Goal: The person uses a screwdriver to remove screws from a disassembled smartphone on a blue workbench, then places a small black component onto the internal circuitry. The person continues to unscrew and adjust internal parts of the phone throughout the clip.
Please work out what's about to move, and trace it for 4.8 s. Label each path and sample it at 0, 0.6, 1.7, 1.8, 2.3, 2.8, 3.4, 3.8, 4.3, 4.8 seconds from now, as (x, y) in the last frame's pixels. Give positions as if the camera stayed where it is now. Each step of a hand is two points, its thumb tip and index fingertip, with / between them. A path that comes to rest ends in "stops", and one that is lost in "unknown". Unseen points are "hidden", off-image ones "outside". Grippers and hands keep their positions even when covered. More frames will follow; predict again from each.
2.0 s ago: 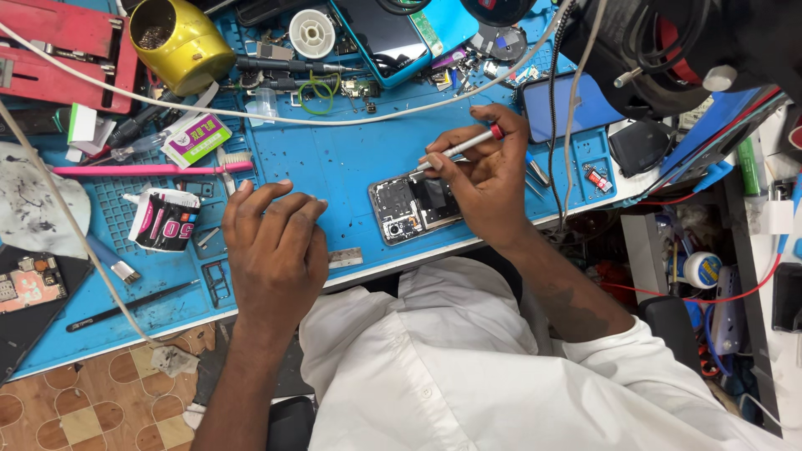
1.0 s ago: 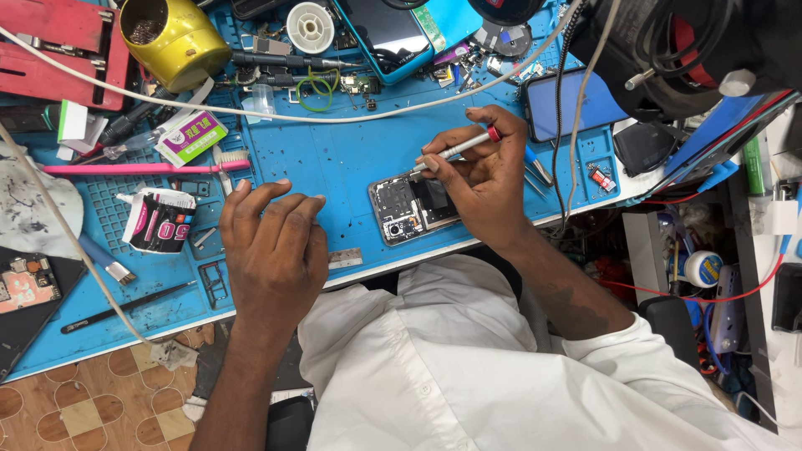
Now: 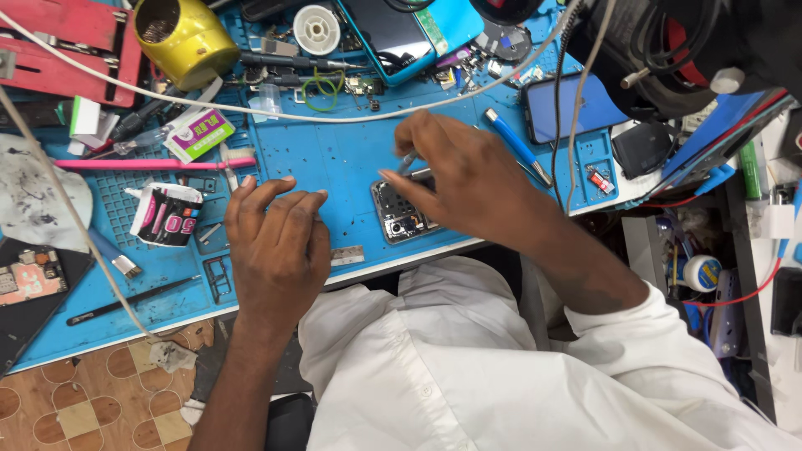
silver precision screwdriver with red cap: (409, 160) (418, 157) (422, 171) (410, 203) (399, 203) (449, 148) (438, 151) (438, 150) (442, 151) (408, 188)
left hand: (312, 216)/(320, 195) (294, 219)/(304, 194) (292, 223)/(299, 198) (292, 222)/(300, 197) (290, 222)/(299, 196) (315, 225)/(323, 200) (340, 228)/(344, 202) (394, 260)/(378, 197) (392, 261)/(359, 195) (274, 268)/(278, 204)
right hand: (393, 176)/(404, 148) (403, 175)/(411, 140) (405, 193)/(419, 152) (397, 218)/(408, 174) (386, 220)/(394, 173) (425, 159)/(464, 105) (414, 167)/(447, 108) (413, 166)/(447, 108) (418, 167)/(453, 112) (398, 197)/(408, 175)

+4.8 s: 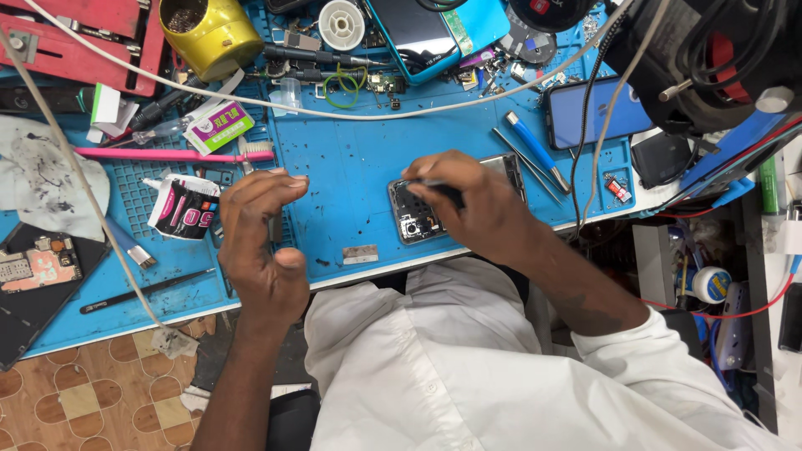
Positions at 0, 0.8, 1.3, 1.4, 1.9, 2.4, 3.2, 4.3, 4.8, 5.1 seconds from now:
silver precision screwdriver with red cap: (429, 183) hidden hidden hidden (391, 186) (375, 185) (467, 167) (476, 196) (476, 205) (473, 207)
left hand: (300, 255)/(301, 193) (292, 216)/(300, 179) (294, 218)/(300, 169) (295, 217)/(304, 169) (303, 217)/(308, 171) (301, 218)/(299, 171) (317, 222)/(325, 180) (317, 214)/(328, 175) stops
right hand: (417, 192)/(431, 170) (409, 198)/(424, 166) (411, 200)/(423, 174) (417, 200)/(419, 179) (378, 199)/(387, 156) (362, 198)/(370, 156) (443, 181)/(482, 122) (454, 210)/(493, 160) (455, 216)/(491, 168) (453, 217)/(487, 170)

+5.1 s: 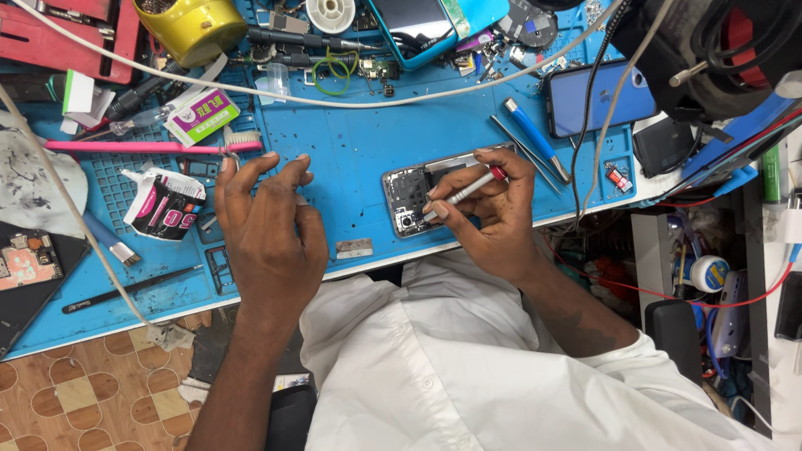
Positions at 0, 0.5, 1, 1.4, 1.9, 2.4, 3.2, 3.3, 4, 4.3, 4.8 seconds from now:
silver precision screwdriver with red cap: (462, 194) (462, 195) (460, 194) (468, 195) (468, 203) (464, 207) hidden hidden hidden hidden (403, 201)
left hand: (295, 201)/(304, 161) (292, 196)/(302, 163) (397, 270)/(401, 237) (401, 274)/(400, 237) (392, 264)/(387, 230) (378, 255)/(378, 224) (240, 223)/(254, 187) (239, 231)/(254, 189) (367, 247)/(347, 223) (270, 229)/(283, 207) (252, 227)/(271, 201)
right hand: (442, 205)/(477, 156) (440, 205)/(474, 157) (435, 207)/(472, 159) (445, 206)/(484, 157) (444, 213)/(485, 169) (439, 218)/(477, 178) (421, 243)/(434, 227) (410, 238)/(429, 212) (410, 236)/(418, 211) (414, 243)/(417, 220) (385, 217)/(395, 178)

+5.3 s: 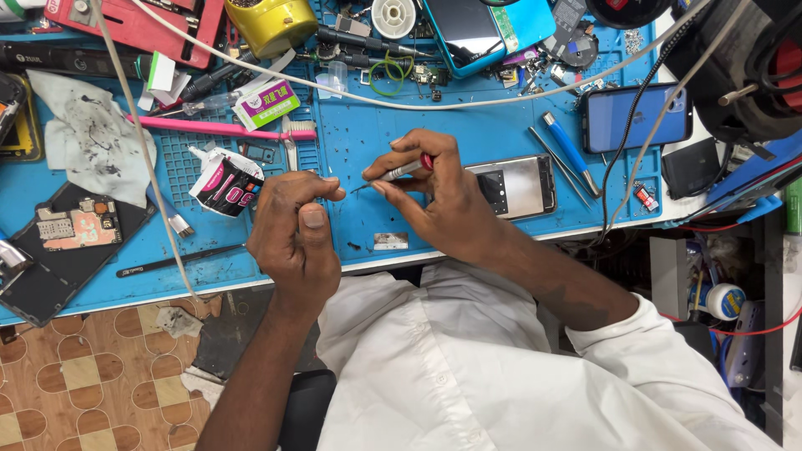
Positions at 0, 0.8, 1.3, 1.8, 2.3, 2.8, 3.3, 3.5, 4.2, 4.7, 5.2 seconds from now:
silver precision screwdriver with red cap: (397, 173) (635, 180) (619, 181) (613, 183) (597, 181) (594, 139) (590, 135) (590, 132) (589, 147) (575, 149) (457, 126)
opened smartphone with exposed circuitry: (489, 192) (507, 199) (497, 201) (485, 203) (475, 204) (478, 197) (476, 205) stops
left hand: (315, 202)/(330, 182) (463, 252)/(458, 162) (454, 250)/(454, 162) (446, 251)/(443, 159) (443, 254)/(439, 161) (438, 221)/(434, 159) (395, 194)/(416, 155) (391, 198)/(414, 158) (303, 193)/(282, 175) (304, 193)/(283, 173) (310, 197)/(289, 177)
right hand: (383, 188)/(402, 145) (596, 177)/(676, 154) (581, 180)/(661, 157) (575, 183)/(654, 159) (563, 182)/(618, 154) (561, 147)/(610, 117) (555, 140)/(602, 110) (561, 139)/(605, 109) (561, 153)/(603, 124) (552, 158)/(587, 127) (440, 143)/(471, 86)

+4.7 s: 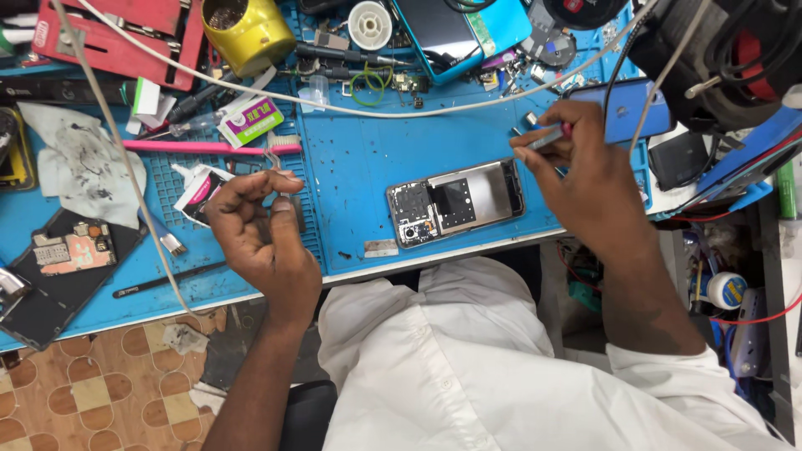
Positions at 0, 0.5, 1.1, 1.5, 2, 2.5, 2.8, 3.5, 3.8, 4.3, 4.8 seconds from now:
silver precision screwdriver with red cap: (543, 140) (424, 125) (447, 132) (563, 149) (543, 162) (420, 126) (444, 126) (593, 160) (595, 165) stops
left hand: (282, 199)/(258, 181) (287, 202)/(264, 184) (291, 204)/(273, 188) (289, 195)/(267, 184) (285, 196)/(265, 184) (294, 192)/(277, 180) (296, 190)/(281, 182) (292, 189)/(275, 178) (286, 189)/(269, 182) stops
right hand: (523, 151)/(551, 118) (410, 143)/(430, 86) (431, 147)/(456, 91) (534, 154)/(598, 112) (511, 167)/(560, 138) (407, 145)/(425, 104) (428, 141)/(455, 102) (562, 162)/(630, 137) (564, 166)/(630, 140) (562, 168)/(628, 143) (561, 168)/(624, 143)

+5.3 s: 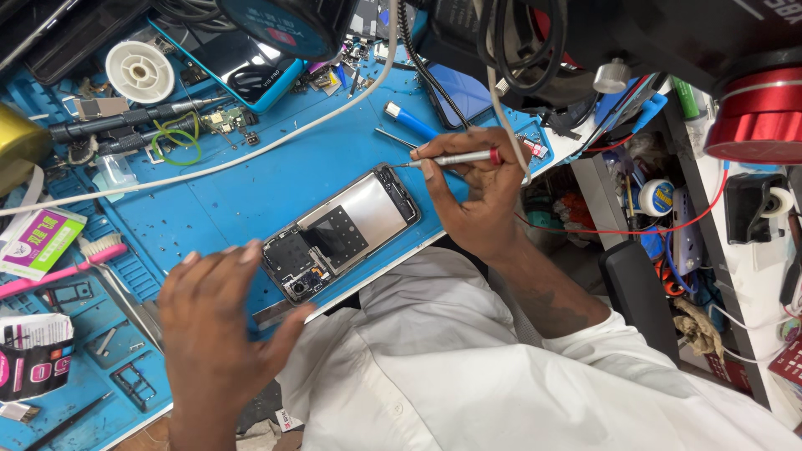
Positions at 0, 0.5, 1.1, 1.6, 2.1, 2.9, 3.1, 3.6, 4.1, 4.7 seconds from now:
silver precision screwdriver with red cap: (454, 159) (421, 139) (409, 142) (406, 143) (410, 137) (191, 210) (252, 197) (363, 170) (171, 196) (190, 190)
left hand: (301, 305)/(242, 256) (322, 300)/(261, 231) (258, 279)/(197, 244) (225, 284)/(179, 251) (193, 299)/(166, 282) (139, 334)/(98, 324) (139, 334)/(95, 324) (194, 277)/(176, 256) (184, 291)/(144, 262) (178, 293)/(143, 271)
right hand: (426, 166)/(463, 126) (394, 160)/(424, 115) (389, 159)/(410, 108) (393, 154)/(413, 115) (393, 154)/(409, 108) (196, 232)/(151, 176) (249, 223)/(225, 160) (341, 192)/(363, 121) (175, 219)/(132, 160) (186, 211)/(155, 146)

